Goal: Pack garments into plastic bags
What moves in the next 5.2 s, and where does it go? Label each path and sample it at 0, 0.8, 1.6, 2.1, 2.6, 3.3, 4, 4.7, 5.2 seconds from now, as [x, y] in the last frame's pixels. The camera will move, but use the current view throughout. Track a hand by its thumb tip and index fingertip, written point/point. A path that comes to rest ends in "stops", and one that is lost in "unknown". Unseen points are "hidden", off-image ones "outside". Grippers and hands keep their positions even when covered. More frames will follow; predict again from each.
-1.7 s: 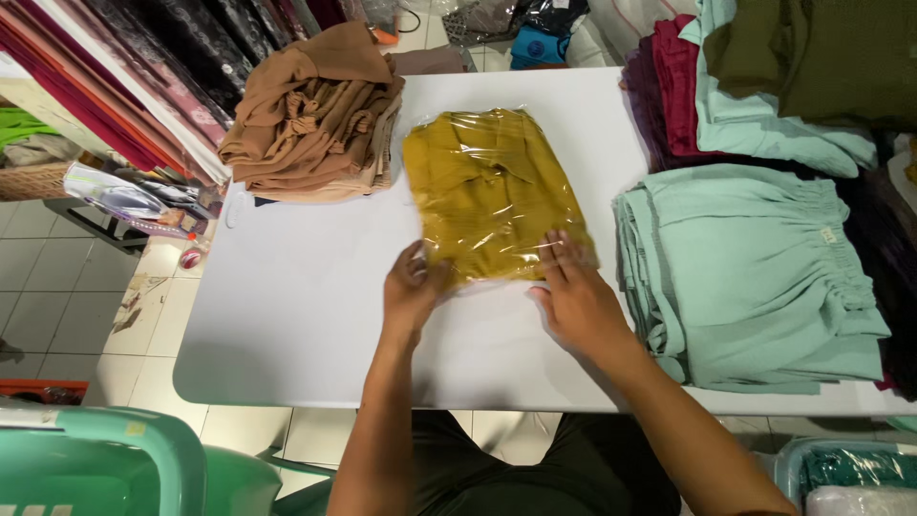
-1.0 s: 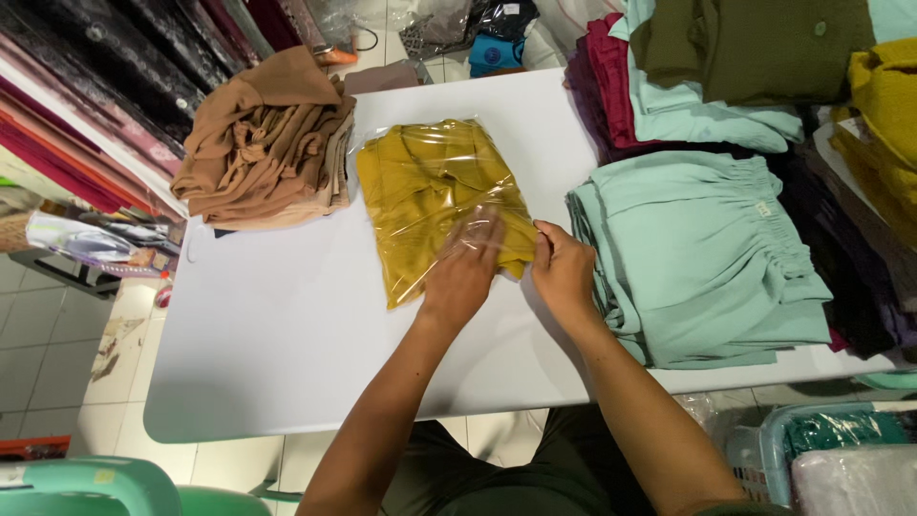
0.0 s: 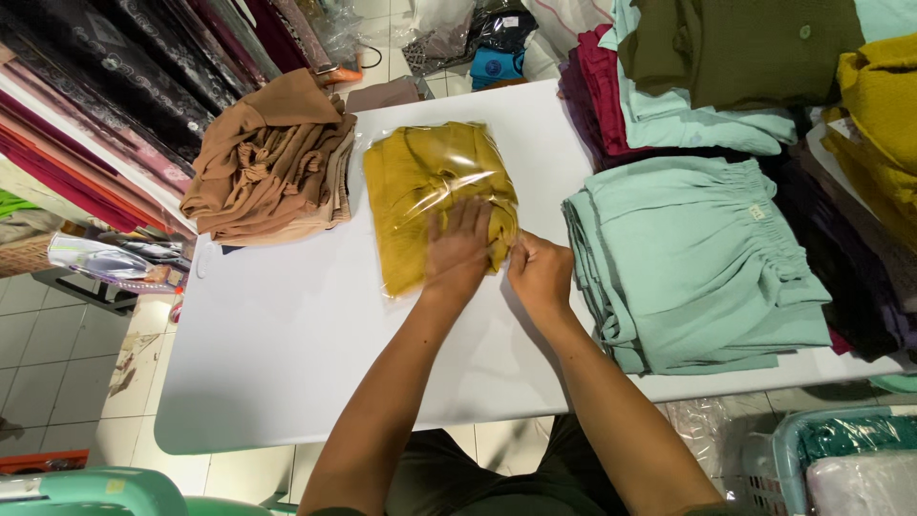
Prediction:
mustard shirt in clear plastic bag: [438, 204] [443, 203] [453, 216] [450, 224] [448, 225] [451, 222] [445, 220] stops
left hand: [488, 247]/[486, 202] [487, 240]/[503, 203] [517, 232]/[506, 187] [508, 256]/[511, 217] [508, 258]/[488, 209] [478, 331]/[435, 273] [385, 271]/[387, 279] [390, 275]/[396, 290] [377, 275]/[389, 287]
right hand: [522, 246]/[512, 247] [528, 259]/[523, 239] [533, 301]/[529, 261] [525, 198]/[522, 213] [497, 168]/[517, 185] [497, 153]/[512, 148] [421, 212]/[417, 181] [452, 209]/[448, 199] [484, 303]/[470, 258]

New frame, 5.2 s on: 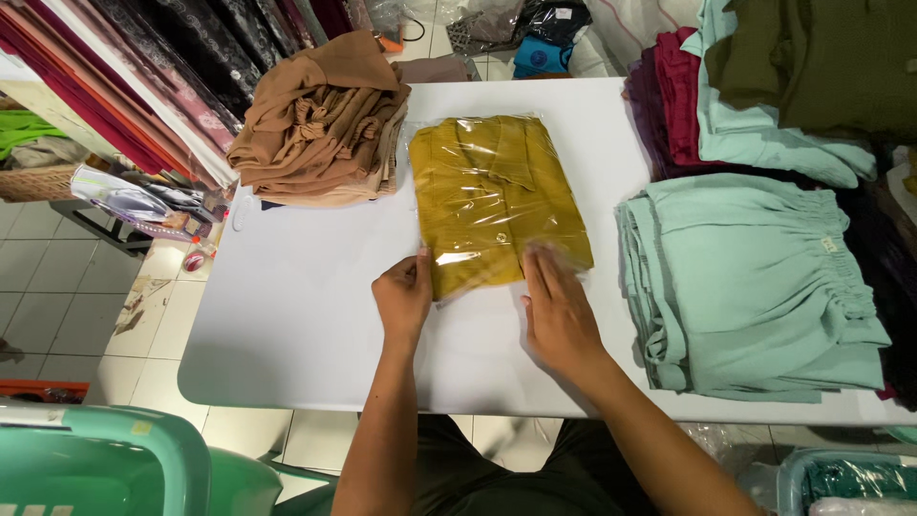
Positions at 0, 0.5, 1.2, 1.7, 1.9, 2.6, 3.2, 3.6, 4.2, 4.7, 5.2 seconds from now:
mustard shirt in clear plastic bag: [496, 204] [496, 202] [495, 202] [494, 204] [490, 196] [494, 202] [493, 205] [498, 195] [500, 187] [502, 232] [496, 206]
left hand: [420, 254]/[428, 267] [428, 247]/[432, 258] [429, 246]/[431, 260] [428, 264]/[430, 279] [426, 263]/[430, 276] [441, 265]/[432, 275] [337, 256]/[353, 263] [341, 260]/[357, 269] [418, 224]/[433, 234] [449, 260]/[428, 252] [460, 292]/[464, 256]
right hand: [531, 297]/[525, 249] [475, 246]/[479, 205] [459, 246]/[483, 184] [444, 265]/[458, 191] [445, 251]/[454, 181] [465, 269]/[472, 203] [430, 203]/[461, 204] [445, 211]/[447, 202] [561, 154]/[565, 153] [557, 220]/[565, 213] [543, 282]/[544, 243]

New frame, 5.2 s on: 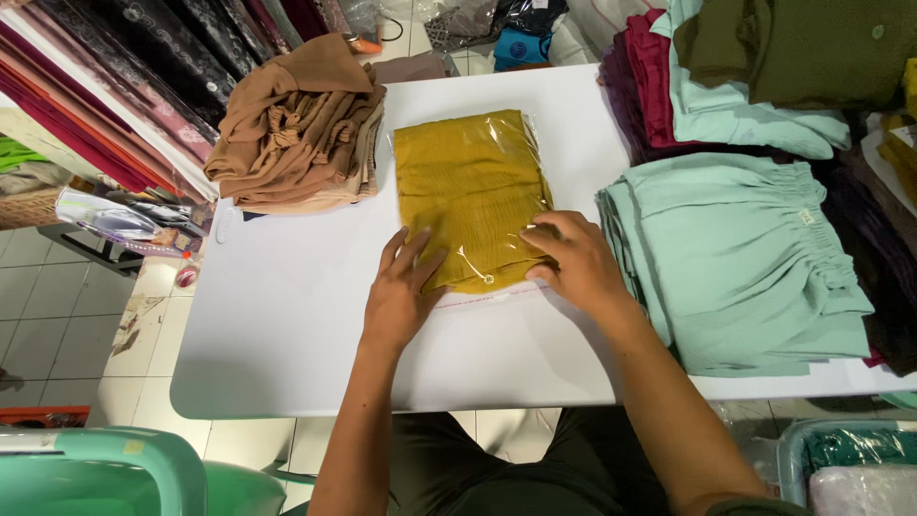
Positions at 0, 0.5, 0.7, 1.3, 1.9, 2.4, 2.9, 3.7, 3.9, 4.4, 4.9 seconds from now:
mustard shirt in clear plastic bag: [471, 201] [464, 183] [466, 187] [465, 179] [465, 173] [465, 178] [462, 178] [466, 183] [463, 182] [463, 174] [465, 167]
left hand: [442, 290]/[444, 253] [433, 248]/[432, 251] [457, 276]/[447, 257] [449, 268]/[448, 254] [440, 243]/[443, 245] [439, 265]/[444, 262] [436, 266]/[447, 258] [437, 268]/[454, 257] [443, 270]/[454, 255] [482, 253]/[469, 242] [475, 236]/[473, 240]
right hand: [523, 273]/[522, 234] [522, 226]/[528, 233] [503, 247]/[506, 243] [496, 234]/[505, 246] [510, 227]/[515, 236] [497, 263]/[516, 244] [408, 189]/[415, 136] [446, 170]/[459, 123] [474, 125]/[474, 117] [503, 193]/[505, 155] [537, 241]/[523, 203]

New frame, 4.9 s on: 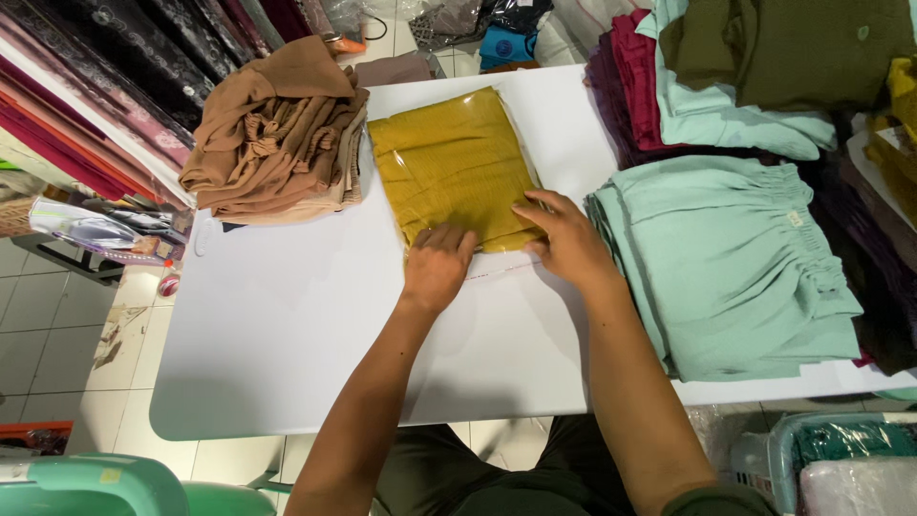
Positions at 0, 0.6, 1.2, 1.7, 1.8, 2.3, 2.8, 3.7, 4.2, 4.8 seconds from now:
left hand: [466, 244]/[464, 248] [421, 252]/[419, 254] [390, 289]/[397, 289] [397, 274]/[395, 278] [388, 271]/[392, 275] [385, 271]/[389, 277] [380, 271]/[386, 275] stops
right hand: [529, 247]/[514, 209] [530, 231]/[536, 225] [544, 241]/[542, 239] [472, 261]/[469, 242] [454, 267]/[439, 240] [439, 246]/[433, 229] [517, 236]/[515, 196] [460, 241]/[438, 208] [451, 257]/[443, 216] [443, 264]/[430, 219]

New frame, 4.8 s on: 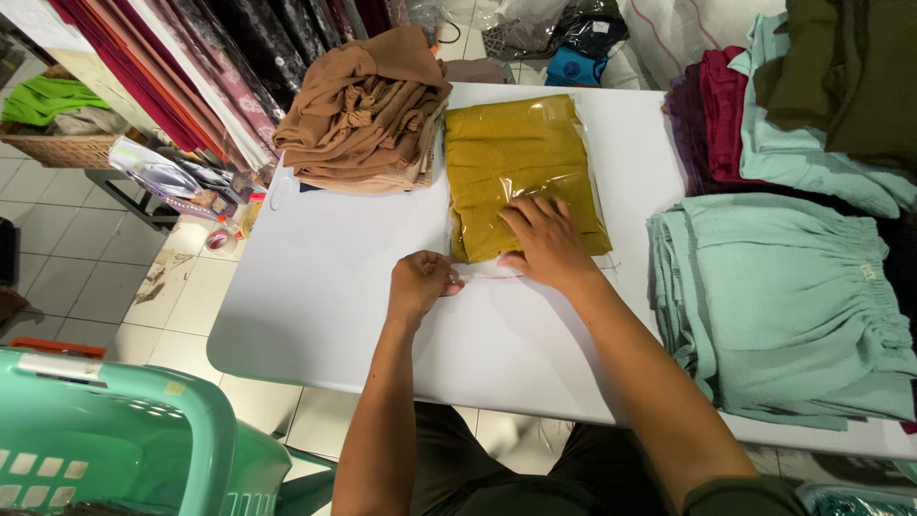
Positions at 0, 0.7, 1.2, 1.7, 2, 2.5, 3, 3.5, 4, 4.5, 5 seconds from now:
mustard shirt in clear plastic bag: [521, 179] [525, 178] [522, 177] [521, 179] [524, 180] [526, 181] [528, 185] [530, 187] [525, 190] [502, 188] [514, 192]
thin adhesive backing strip: hidden [534, 270] [536, 273] [526, 271] [576, 281] [581, 262] [614, 282] [679, 264] [833, 348] [838, 497] hidden
left hand: [447, 262]/[448, 263] [448, 272]/[449, 266] [448, 271]/[451, 267] [448, 269]/[449, 266] [449, 270]/[449, 266] [452, 269]/[454, 266] [441, 271]/[442, 268] [442, 269]/[445, 268] [446, 269]/[442, 264] [422, 270]/[420, 265] [434, 271]/[434, 267]
right hand: [505, 260]/[502, 215] [460, 277]/[459, 276] [456, 285]/[461, 282] [527, 278]/[527, 278] [610, 295]/[614, 305] [587, 269]/[598, 281] [624, 286]/[634, 307] [708, 280]/[712, 291] [879, 367]/[890, 359] outside/[862, 492] [899, 401]/[878, 383]

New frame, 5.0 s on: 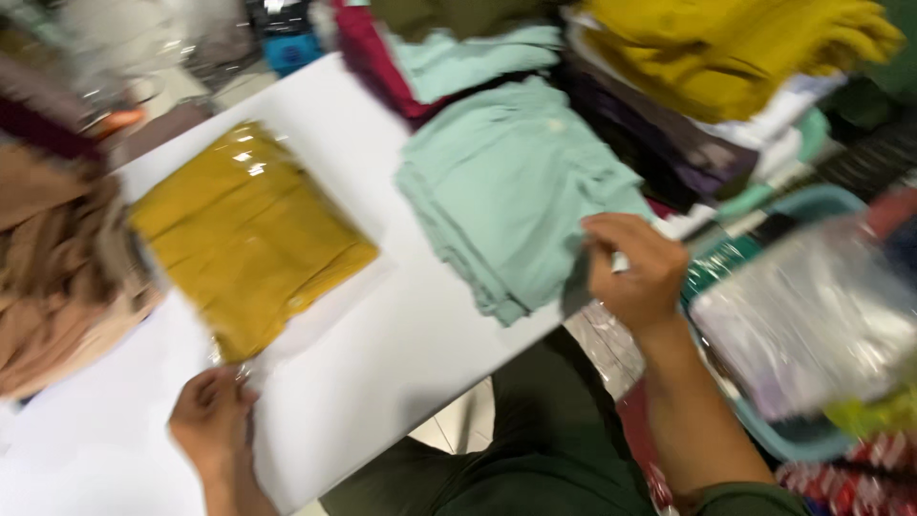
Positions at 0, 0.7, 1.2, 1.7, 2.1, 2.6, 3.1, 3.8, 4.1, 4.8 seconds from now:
mustard shirt in clear plastic bag: [252, 241] [250, 266] [247, 267] [248, 264] [238, 261] [217, 262] [227, 257] [252, 263] [258, 264] [260, 261]
left hand: [227, 374]/[226, 369] [220, 410]/[222, 397] [242, 410]/[245, 405] [228, 407]/[226, 403] [203, 395]/[200, 394] [159, 373]/[165, 375] [155, 366]/[163, 367] [202, 387]/[204, 383] [219, 385]/[222, 380] [218, 384]/[205, 382]
right hand: [607, 231]/[585, 229] [393, 269]/[380, 280] [387, 279]/[398, 286] [388, 279]/[387, 285] [382, 264]/[384, 261] [357, 240]/[366, 246] [357, 217]/[360, 220] [375, 257]/[378, 256] [377, 266]/[391, 244] [379, 268]/[403, 247]

